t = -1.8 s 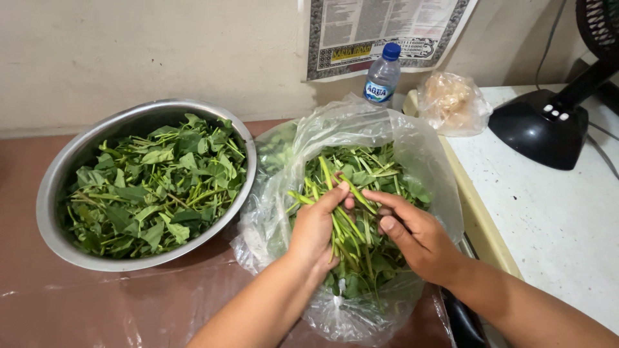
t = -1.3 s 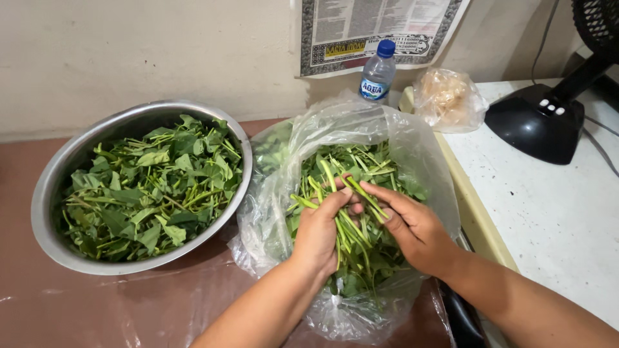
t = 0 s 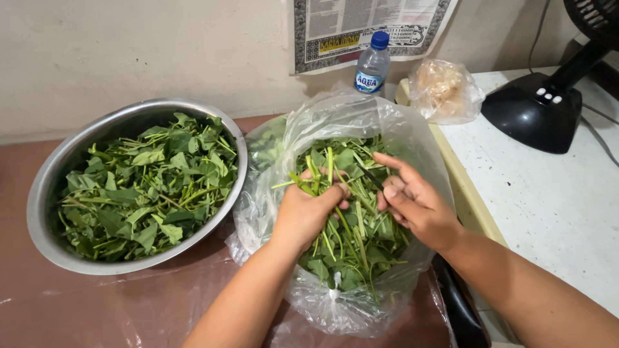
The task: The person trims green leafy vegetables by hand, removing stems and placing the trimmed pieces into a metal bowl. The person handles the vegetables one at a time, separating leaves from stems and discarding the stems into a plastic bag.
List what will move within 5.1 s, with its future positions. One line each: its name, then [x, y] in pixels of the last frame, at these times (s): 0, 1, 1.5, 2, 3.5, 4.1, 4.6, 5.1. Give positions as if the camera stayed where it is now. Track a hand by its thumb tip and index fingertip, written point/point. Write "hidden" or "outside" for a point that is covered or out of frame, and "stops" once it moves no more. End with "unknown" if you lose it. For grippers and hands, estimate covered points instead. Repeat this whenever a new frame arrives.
bunch of green stems: [321, 191] [340, 209] [318, 196] [309, 192] [340, 212] [333, 206] [343, 204] [351, 212]
small dark-bladed knife: [375, 181] [426, 168] [387, 192] [371, 194] [376, 193] [381, 178] [401, 181] [388, 192]
left hand: [343, 187]/[342, 178] [362, 204]/[366, 193] [338, 176]/[338, 169] [324, 170]/[323, 165] [353, 190]/[350, 186] [350, 190]/[348, 182] [375, 208]/[360, 168] [378, 222]/[372, 177]
right hand: [388, 190]/[376, 160] [409, 166]/[405, 160] [405, 185]/[374, 175] [381, 203]/[358, 183] [375, 199]/[367, 187] [383, 191]/[369, 172] [379, 197]/[374, 174] [373, 205]/[371, 195]

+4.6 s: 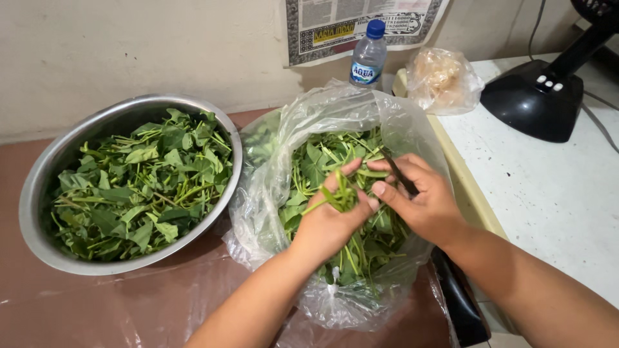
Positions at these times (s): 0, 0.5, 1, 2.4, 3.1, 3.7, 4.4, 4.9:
bunch of green stems: [341, 200] [350, 208] [324, 198] [328, 203] [327, 199] [313, 194] [306, 191] [306, 192]
small dark-bladed knife: [400, 176] [388, 187] [413, 164] [398, 186] [391, 183] [394, 173] [367, 192] [368, 194]
left hand: [374, 204]/[358, 163] [377, 218]/[371, 172] [340, 179]/[337, 158] [354, 193]/[358, 181] [358, 193]/[346, 182] [332, 169]/[331, 164] [319, 162]/[316, 160] [319, 163]/[315, 161]
right hand: [378, 192]/[373, 169] [372, 201]/[370, 191] [389, 173]/[391, 164] [378, 194]/[375, 177] [376, 199]/[377, 170] [384, 185]/[382, 150] [376, 205]/[355, 181] [376, 206]/[355, 183]

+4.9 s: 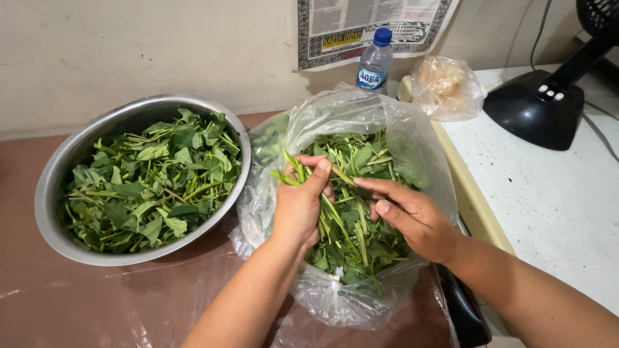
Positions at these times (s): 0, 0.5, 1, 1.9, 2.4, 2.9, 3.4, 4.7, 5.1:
bunch of green stems: [311, 191] [328, 198] [329, 197] [324, 192] [330, 197] [327, 194] [317, 189] [310, 191] [322, 198]
small dark-bladed knife: [372, 194] [376, 191] [381, 188] [380, 203] [380, 210] [400, 182] [393, 182] [382, 190] [379, 191]
left hand: [325, 163]/[321, 162] [342, 173]/[337, 171] [351, 180]/[344, 170] [353, 187]/[348, 170] [347, 173]/[344, 172] [353, 180]/[343, 166] [338, 169]/[334, 162] [322, 163]/[320, 162] [337, 172]/[335, 171]
right hand: [380, 206]/[360, 183] [378, 202]/[364, 182] [381, 199]/[364, 174] [383, 188]/[379, 152] [363, 226]/[364, 224] [386, 188]/[382, 189] [391, 194]/[374, 186] [381, 201]/[363, 183] [380, 202]/[363, 182]

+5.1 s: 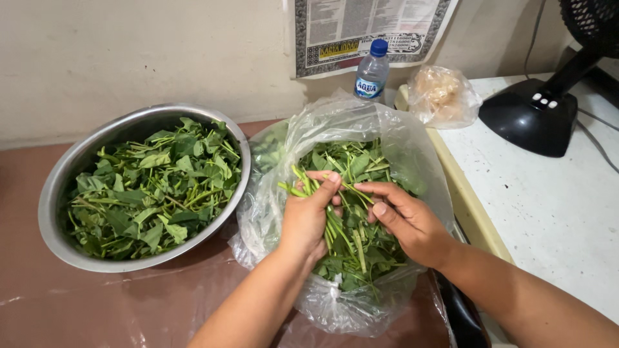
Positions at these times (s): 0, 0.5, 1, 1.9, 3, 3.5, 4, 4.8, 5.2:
bunch of green stems: [319, 205] [324, 206] [330, 209] [298, 180] [311, 221] [320, 206] [313, 194] [318, 201] [324, 204]
small dark-bladed knife: [375, 197] [376, 196] [376, 194] [375, 191] [370, 221] [375, 191] [364, 197] [364, 195] [371, 196]
left hand: [334, 179]/[332, 178] [340, 180]/[338, 173] [348, 189]/[348, 187] [323, 179]/[319, 174] [299, 239]/[313, 224] [333, 226]/[331, 212] [339, 179]/[331, 156] [337, 179]/[328, 162] [340, 183]/[331, 166]
right hand: [376, 208]/[360, 189] [377, 205]/[361, 187] [375, 206]/[358, 185] [385, 194]/[370, 181] [353, 234]/[345, 225] [376, 203]/[362, 191] [372, 214]/[357, 184] [376, 209]/[359, 183] [375, 208]/[361, 186]

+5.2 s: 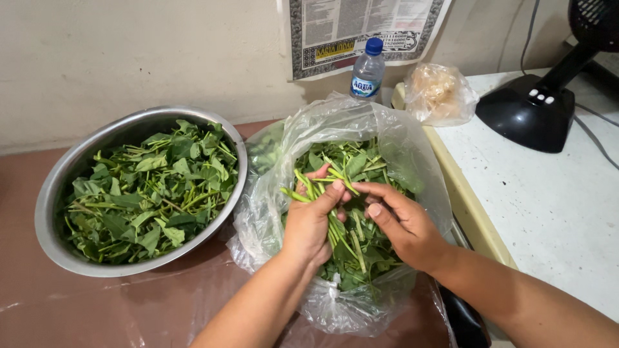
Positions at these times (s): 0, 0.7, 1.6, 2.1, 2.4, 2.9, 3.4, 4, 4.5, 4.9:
bunch of green stems: [321, 206] [329, 208] [324, 204] [317, 202] [319, 203] [322, 203] [321, 201] [313, 197] [305, 190] [317, 198]
small dark-bladed knife: [368, 197] [370, 195] [370, 182] [369, 182] [374, 204] [380, 200] [404, 181] [404, 176] [377, 204] [382, 192]
left hand: [336, 184]/[328, 167] [348, 192]/[342, 174] [353, 201]/[348, 179] [329, 181]/[332, 166] [326, 176]/[326, 175] [327, 179]/[330, 172] [327, 177]/[329, 172] [306, 171]/[315, 167] [328, 180]/[331, 177] [327, 251]/[332, 247]
right hand: [371, 209]/[357, 187] [373, 205]/[359, 184] [378, 194]/[367, 173] [381, 192]/[367, 173] [363, 219]/[361, 218] [365, 210]/[364, 202] [387, 184]/[387, 178] [382, 184]/[381, 163] [362, 212]/[358, 202] [365, 204]/[364, 199]

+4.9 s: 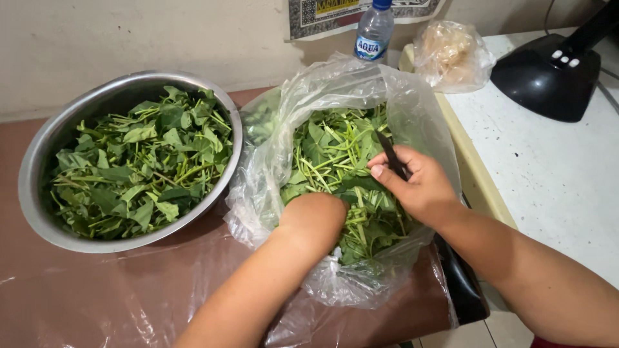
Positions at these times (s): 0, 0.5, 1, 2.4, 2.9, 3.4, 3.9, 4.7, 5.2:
bunch of green stems: [323, 165] [337, 174] [313, 165] [322, 167] [322, 168] [329, 173] [320, 165] [331, 172] [306, 161]
small dark-bladed knife: [393, 159] [396, 154] [367, 170] [374, 165] [375, 162] [377, 161] [376, 154] [375, 155] [365, 171]
left hand: [332, 220]/[336, 216] [356, 192]/[353, 178] [334, 144]/[328, 135] [339, 149]/[335, 133] [349, 153]/[342, 139] [359, 161]/[353, 151] [347, 154]/[345, 149] [368, 174]/[362, 159] [326, 139]/[317, 126]
right hand: [374, 172]/[373, 167] [379, 167]/[375, 158] [377, 184]/[356, 158] [378, 177]/[362, 152] [378, 176]/[364, 152] [378, 174]/[365, 152] [389, 166]/[377, 133] [391, 166]/[371, 146] [373, 185]/[356, 159]

